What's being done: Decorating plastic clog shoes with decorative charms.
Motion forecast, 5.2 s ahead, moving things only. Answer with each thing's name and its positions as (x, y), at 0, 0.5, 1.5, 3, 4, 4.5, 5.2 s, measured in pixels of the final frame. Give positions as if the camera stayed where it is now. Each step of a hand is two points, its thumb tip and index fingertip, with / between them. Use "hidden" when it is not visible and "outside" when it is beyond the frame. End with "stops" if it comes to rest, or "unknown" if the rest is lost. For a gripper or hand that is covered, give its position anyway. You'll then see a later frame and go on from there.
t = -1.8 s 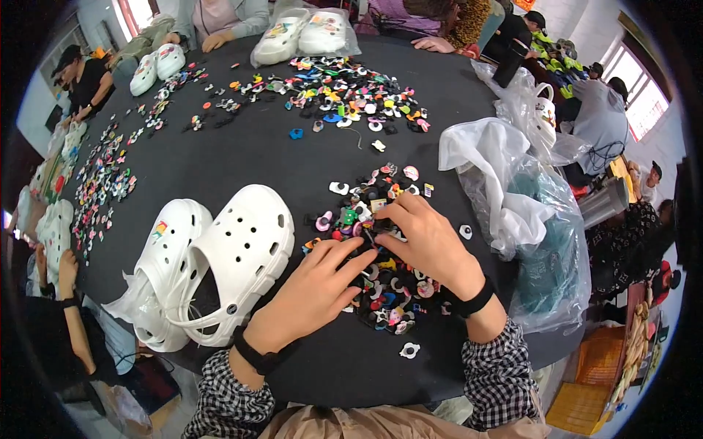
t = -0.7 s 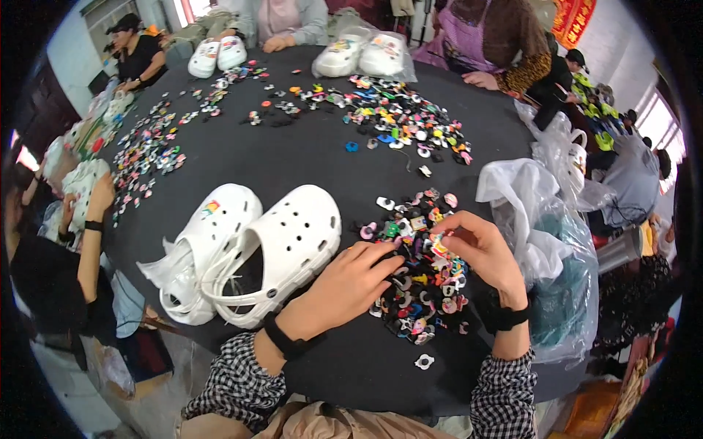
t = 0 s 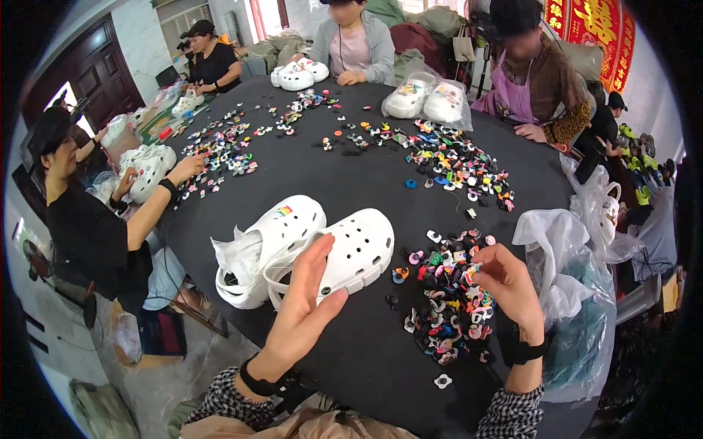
white clog: (343, 258) (343, 256) (355, 268) (356, 258) (358, 266) (356, 264) (343, 254)
rainbow charm: (472, 272) (473, 276) (376, 230) (380, 242) (379, 246) (375, 236) (355, 228)
left hand: (347, 295)/(327, 237) (349, 280)/(337, 240) (361, 245)/(351, 205) (351, 244)/(356, 210) (359, 248)/(363, 215) (349, 247)/(347, 207) (332, 261)/(317, 203)
right hand: (474, 277)/(475, 263) (474, 282)/(476, 272) (378, 228)/(382, 222) (380, 239)/(390, 208) (373, 246)/(383, 231) (410, 235)/(416, 215) (472, 275)/(466, 270)

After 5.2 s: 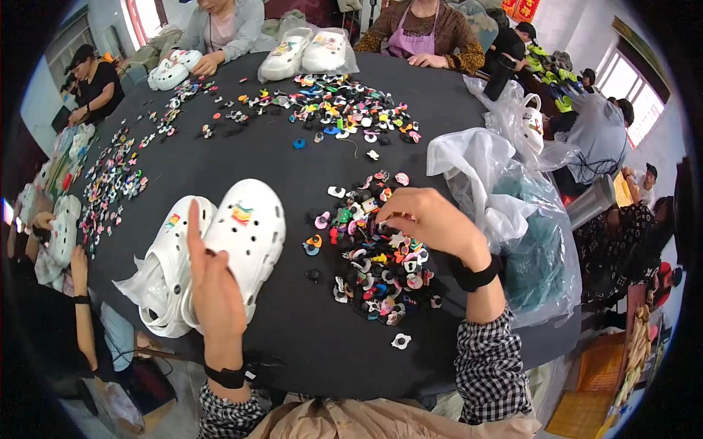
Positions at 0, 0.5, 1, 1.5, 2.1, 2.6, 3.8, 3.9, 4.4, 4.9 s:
white clog: (238, 247) (248, 244) (249, 244) (250, 245) (257, 249) (266, 251) (256, 250) (255, 249) (243, 246) (249, 248)
rainbow charm: (242, 214) (250, 215) (248, 215) (250, 215) (260, 217) (274, 224) (262, 219) (259, 219) (250, 217) (266, 213)
left hand: (229, 260)/(196, 202) (236, 254)/(220, 208) (231, 252)/(223, 213) (233, 253)/(239, 225) (232, 277)/(211, 249) (233, 278)/(244, 245) (228, 264)/(232, 237) (227, 264)/(231, 238) (235, 273)/(233, 244) (266, 301)/(230, 248)
right hand: (389, 222)/(381, 219) (402, 212)/(399, 205) (393, 225)/(385, 212) (395, 241)/(392, 235) (405, 220)/(404, 217) (381, 256)/(380, 249) (381, 240)/(373, 231) (379, 241)/(371, 233) (383, 244)/(377, 235) (389, 235)/(383, 226)

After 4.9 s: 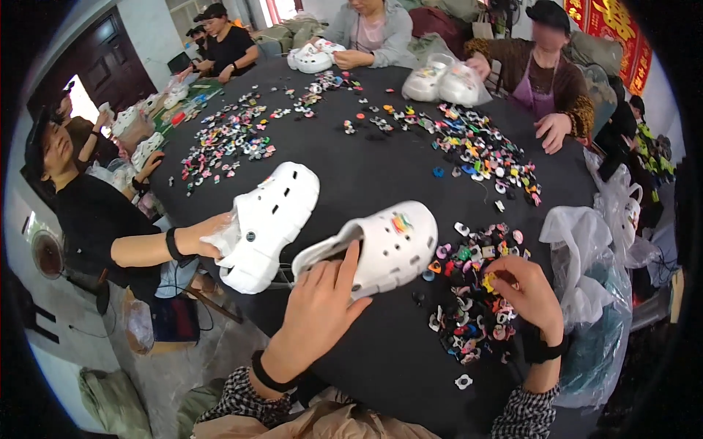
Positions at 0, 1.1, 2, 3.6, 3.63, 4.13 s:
whitish plastic bag with barcode: (577, 258) (577, 239) (524, 238) (195, 169) stops
left hand: (365, 302)/(357, 244) (290, 279)/(297, 250) (452, 375)/(466, 268) (305, 185)/(323, 164) (329, 192)/(352, 172) (435, 346)/(478, 324)
right hand: (495, 283)/(494, 273) (566, 266)/(573, 262) (507, 315)/(511, 270) (554, 384)/(597, 356) (550, 385)/(593, 356) (565, 404)/(584, 391)

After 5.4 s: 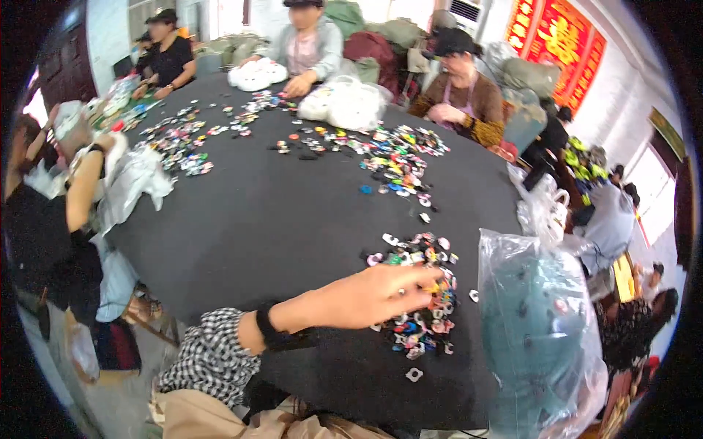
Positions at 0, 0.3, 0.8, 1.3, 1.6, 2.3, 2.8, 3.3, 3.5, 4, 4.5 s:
clear plastic bag: (540, 335) (445, 301) (385, 293) (348, 313) (349, 313) (284, 305) (281, 312) (280, 312) (280, 312) (281, 311) (285, 308)
teal clog with baseball and blue charms: (518, 346) (430, 322) (363, 313) (323, 342) (325, 346) (283, 335) (295, 345) (299, 342) (298, 339) (286, 334) (279, 336)
teal clog with baseball and red-capped charms: (560, 324) (483, 264) (435, 253) (386, 279) (373, 286) (313, 279) (317, 284) (319, 283) (319, 284) (307, 274) (305, 275)
left hand: (411, 296)/(426, 268) (345, 218)/(374, 240) (293, 246)/(303, 253) (267, 210)/(294, 238) (280, 210)/(291, 218) (205, 243)/(210, 237) (263, 335)/(230, 262) (256, 350)/(230, 270) (261, 349)/(240, 274) (294, 368)/(284, 301) (295, 361)/(284, 302)
right hand: (362, 72)/(408, 82) (435, 341)/(461, 315) (459, 349)/(479, 325) (393, 391)/(424, 368) (385, 391)/(428, 380) (362, 334)/(361, 324) (367, 347)/(328, 325) (371, 347)/(330, 324) (370, 347)/(336, 328) (373, 350)/(335, 323) (368, 347)/(331, 323)

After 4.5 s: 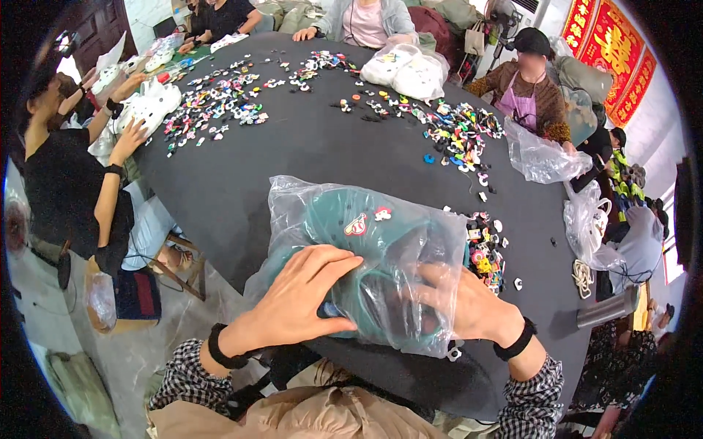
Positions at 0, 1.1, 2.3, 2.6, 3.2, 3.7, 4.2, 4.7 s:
clear plastic bag: (365, 267) (350, 255) (372, 263) (368, 265) (371, 269) (368, 240) (246, 212) (274, 206)
teal clog with baseball and blue charms: (335, 296) (341, 296) (351, 299) (345, 299) (352, 308) (362, 296) (454, 273) (479, 268)
teal clog with baseball and red-capped charms: (379, 236) (368, 227) (387, 231) (383, 233) (384, 235) (391, 210) (494, 171) (529, 183)
left hand: (353, 325)/(358, 261) (312, 287)/(299, 230) (310, 289)/(305, 227) (296, 283)/(292, 229) (256, 221)/(278, 219) (242, 186)/(267, 200) (144, 189)/(156, 179) (174, 173)/(180, 154)
right hand: (428, 322)/(399, 290) (399, 261)/(387, 235) (452, 315)/(444, 279) (429, 306)/(433, 271) (444, 295)/(440, 273) (475, 273)/(473, 250) (539, 243)/(548, 231) (556, 259)/(565, 252)

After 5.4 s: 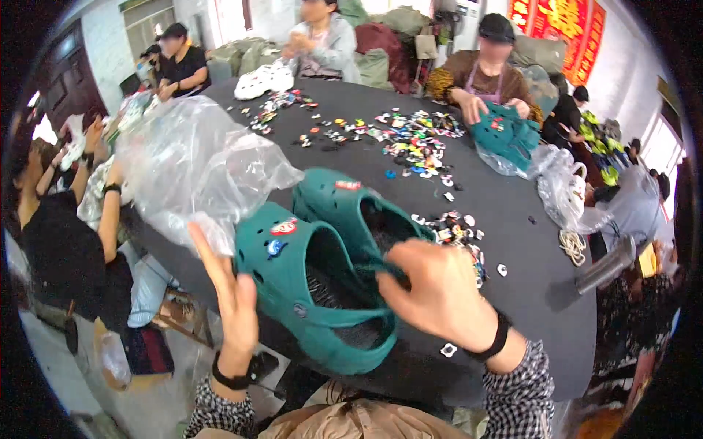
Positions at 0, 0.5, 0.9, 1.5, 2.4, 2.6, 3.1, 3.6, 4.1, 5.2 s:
clear plastic bag: (198, 170) (252, 192) (252, 192) (252, 192) (284, 186) (339, 198) (442, 261) (409, 322) (355, 318) (321, 265)
teal clog with baseball and blue charms: (308, 285) (283, 311) (285, 312) (283, 287) (300, 309) stops
teal clog with baseball and red-capped charms: (362, 225) (346, 285) (353, 286) (353, 285) (374, 293) (379, 333) stops
left hand: (247, 272)/(191, 226) (273, 275)/(242, 225) (279, 276)/(255, 221) (273, 245)/(237, 195) (289, 243)/(272, 200) (300, 269)/(289, 190) (373, 315)/(397, 251) (329, 318)/(324, 278) (284, 329)/(303, 254) (282, 305)/(277, 207)
right hand: (385, 276)/(407, 276) (347, 283)/(353, 269) (357, 291)/(341, 265) (359, 289)/(344, 266) (377, 302)/(375, 272) (368, 300)/(391, 207) (450, 294)/(432, 281) (452, 385)/(443, 384) (372, 334)/(389, 248) (355, 313)/(317, 275)

